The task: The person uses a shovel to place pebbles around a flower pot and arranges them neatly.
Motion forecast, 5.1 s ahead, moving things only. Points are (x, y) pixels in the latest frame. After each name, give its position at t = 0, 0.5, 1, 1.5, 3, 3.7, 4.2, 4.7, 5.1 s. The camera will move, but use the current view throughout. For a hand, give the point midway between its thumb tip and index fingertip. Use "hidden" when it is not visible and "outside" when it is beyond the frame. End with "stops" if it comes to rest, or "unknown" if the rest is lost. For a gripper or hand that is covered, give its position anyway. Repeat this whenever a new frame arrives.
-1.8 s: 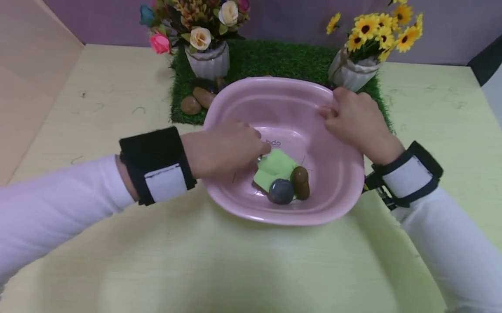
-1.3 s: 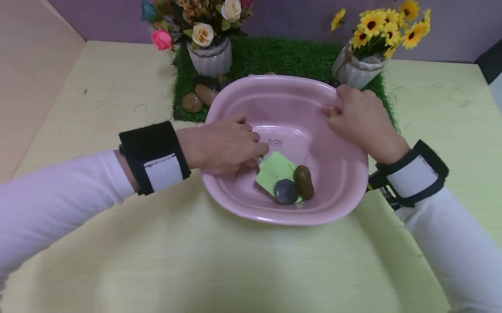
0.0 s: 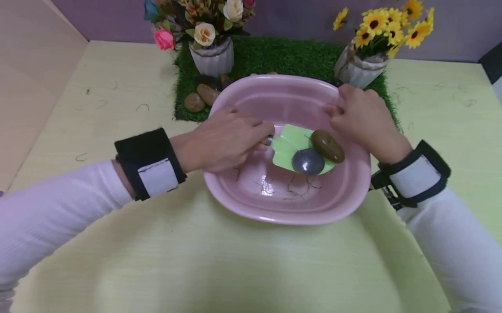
small light green shovel: (287, 145) (289, 141) (288, 134) (292, 77) (253, 39) (244, 54) (230, 65) (223, 72) (224, 73)
round dark gray pebble: (308, 162) (309, 153) (306, 145) (317, 81) (273, 38) (262, 56) (247, 68) (238, 76) (238, 76)
oblong brown pebble: (327, 146) (332, 137) (329, 129) (341, 56) (282, 19) (270, 38) (255, 52) (247, 63) (247, 67)
left hand: (267, 145) (270, 141) (272, 134) (270, 88) (237, 52) (231, 65) (217, 77) (209, 87) (211, 87)

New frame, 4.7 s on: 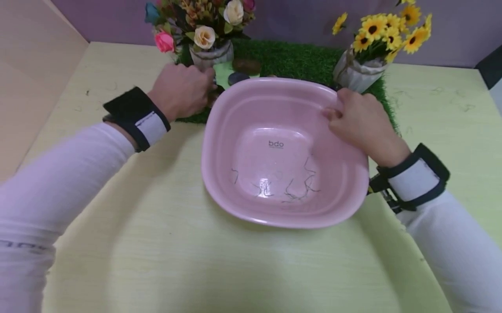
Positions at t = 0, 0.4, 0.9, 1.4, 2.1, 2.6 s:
small light green shovel: (223, 75) (224, 75) (230, 73) (233, 70) (237, 70) (244, 66)
oblong brown pebble: (247, 66) (247, 69) (259, 70) stops
left hand: (209, 89) (211, 89) (209, 81) (208, 76) (216, 72) (224, 69)

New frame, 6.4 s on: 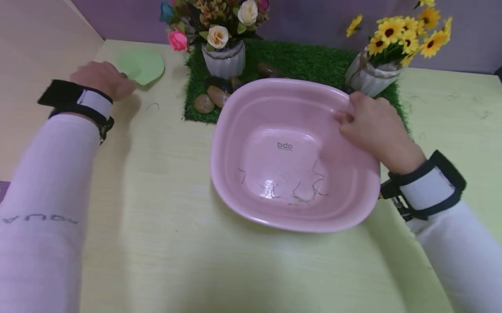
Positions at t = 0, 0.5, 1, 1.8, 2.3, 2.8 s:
small light green shovel: (137, 68) (142, 74) (147, 74) (142, 72) (142, 71) (147, 73)
left hand: (120, 90) (129, 92) (135, 84) (134, 97) (136, 99) (139, 101)

